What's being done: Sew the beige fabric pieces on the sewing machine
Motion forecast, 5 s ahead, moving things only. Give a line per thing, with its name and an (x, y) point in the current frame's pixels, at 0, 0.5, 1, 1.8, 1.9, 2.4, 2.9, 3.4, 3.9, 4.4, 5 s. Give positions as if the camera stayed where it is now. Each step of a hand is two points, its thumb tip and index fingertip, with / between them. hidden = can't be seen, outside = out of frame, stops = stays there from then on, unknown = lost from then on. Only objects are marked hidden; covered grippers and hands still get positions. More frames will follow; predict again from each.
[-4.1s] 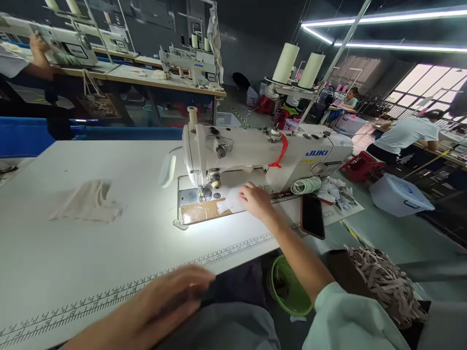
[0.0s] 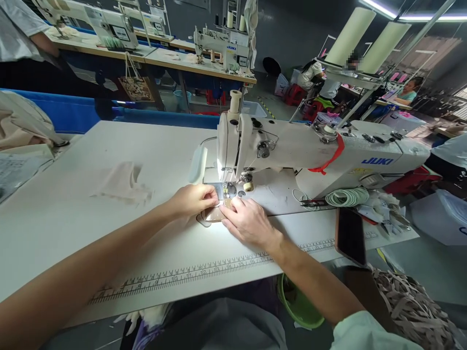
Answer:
sheer beige fabric piece: (235, 202) (238, 200) (235, 201) (242, 201) (243, 202) (244, 201) (244, 200) (232, 200) (214, 211) (135, 257) (142, 240)
left hand: (218, 201)/(212, 205) (219, 202)/(213, 204) (216, 208)/(221, 213) (221, 205)/(221, 206) (222, 205)/(221, 208) (221, 207)/(221, 209) (221, 203)/(218, 207) (203, 193)/(201, 201) (211, 221)/(203, 228) (162, 217)/(157, 222) (129, 187)/(128, 192)
right hand: (223, 217)/(225, 211) (228, 213)/(227, 210) (220, 217)/(224, 215) (246, 194)/(240, 194) (245, 194)/(240, 195) (241, 185)/(243, 193) (240, 185)/(243, 195) (240, 194)/(240, 203) (214, 213)/(221, 214) (223, 208)/(221, 213) (239, 201)/(235, 205)

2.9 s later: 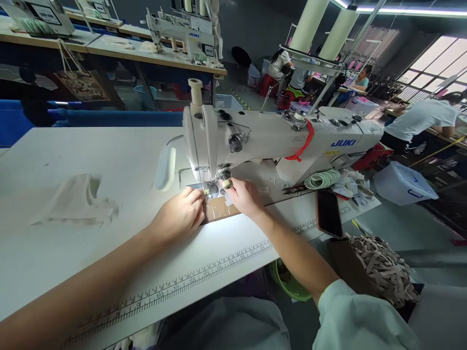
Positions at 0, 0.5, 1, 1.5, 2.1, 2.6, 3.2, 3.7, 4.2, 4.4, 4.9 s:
sheer beige fabric piece: (227, 197) (215, 199) (196, 214) (108, 283) (114, 263) (116, 283) (110, 230) (111, 231) (108, 229) (102, 240) (101, 240)
left hand: (203, 204)/(201, 209) (182, 197)/(181, 206) (192, 226)/(186, 234) (135, 231)/(131, 238) (84, 205)/(86, 211) (152, 226)/(152, 235) (202, 202)/(196, 208) (203, 202)/(195, 209) (194, 201)/(194, 201) (198, 215)/(206, 212) (200, 212)/(206, 206)
right hand: (221, 183)/(226, 193) (222, 192)/(224, 201) (196, 216)/(205, 216) (206, 209)/(205, 215) (222, 200)/(219, 204) (220, 215)/(214, 219) (213, 218)/(205, 217) (220, 208)/(215, 211) (214, 210)/(211, 211) (213, 210)/(211, 211) (231, 195)/(222, 193)

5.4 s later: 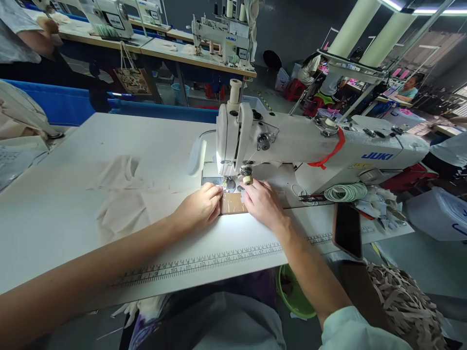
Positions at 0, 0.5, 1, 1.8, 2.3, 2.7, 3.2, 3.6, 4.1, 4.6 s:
sheer beige fabric piece: (134, 212) (134, 210) (135, 206) (132, 206) (130, 207) (130, 207) (171, 203) (172, 203) (173, 206) (167, 207)
left hand: (217, 200)/(225, 197) (219, 201)/(223, 198) (220, 197)/(224, 194) (213, 201)/(226, 198) (213, 200)/(226, 197) (214, 193)/(223, 192) (222, 136)/(210, 136) (251, 140)/(219, 151) (213, 126)/(198, 129) (199, 135)/(169, 135)
right hand: (246, 191)/(239, 190) (238, 179)/(241, 188) (237, 178)/(240, 189) (244, 182)/(249, 195) (243, 184)/(249, 197) (245, 183)/(249, 194) (238, 188)/(242, 196) (236, 189)/(239, 196) (236, 191)/(239, 199) (235, 195)/(239, 201)

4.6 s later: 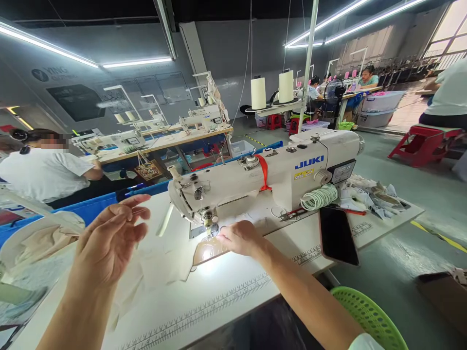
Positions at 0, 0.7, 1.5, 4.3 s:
sheer beige fabric piece: (157, 269) (172, 267) (143, 274) (151, 277)
left hand: (142, 213)/(127, 219) (182, 244)/(179, 256) (206, 238)/(201, 253) (224, 263)/(226, 273)
right hand: (219, 237)/(226, 242) (218, 243)/(225, 246) (219, 241)/(225, 244) (243, 274)/(247, 273)

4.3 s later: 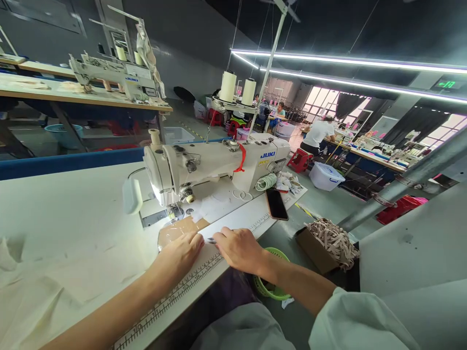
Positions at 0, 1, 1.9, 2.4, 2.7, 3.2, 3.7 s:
left hand: (199, 240)/(197, 252) (194, 245)/(197, 250) (163, 213)/(150, 224) (168, 217)/(162, 223) (170, 216)/(163, 223) (170, 212)/(154, 222) (168, 208)/(165, 213)
right hand: (217, 246)/(219, 245) (243, 223)/(241, 235) (184, 210)/(190, 213) unknown

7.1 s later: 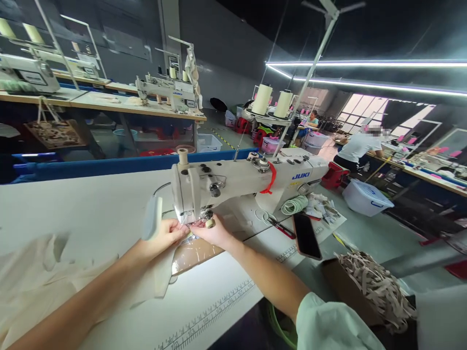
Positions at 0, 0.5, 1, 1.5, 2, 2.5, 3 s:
sheer beige fabric piece: (124, 292) (124, 292) (124, 292) (59, 313) (59, 318) (60, 317) (58, 310)

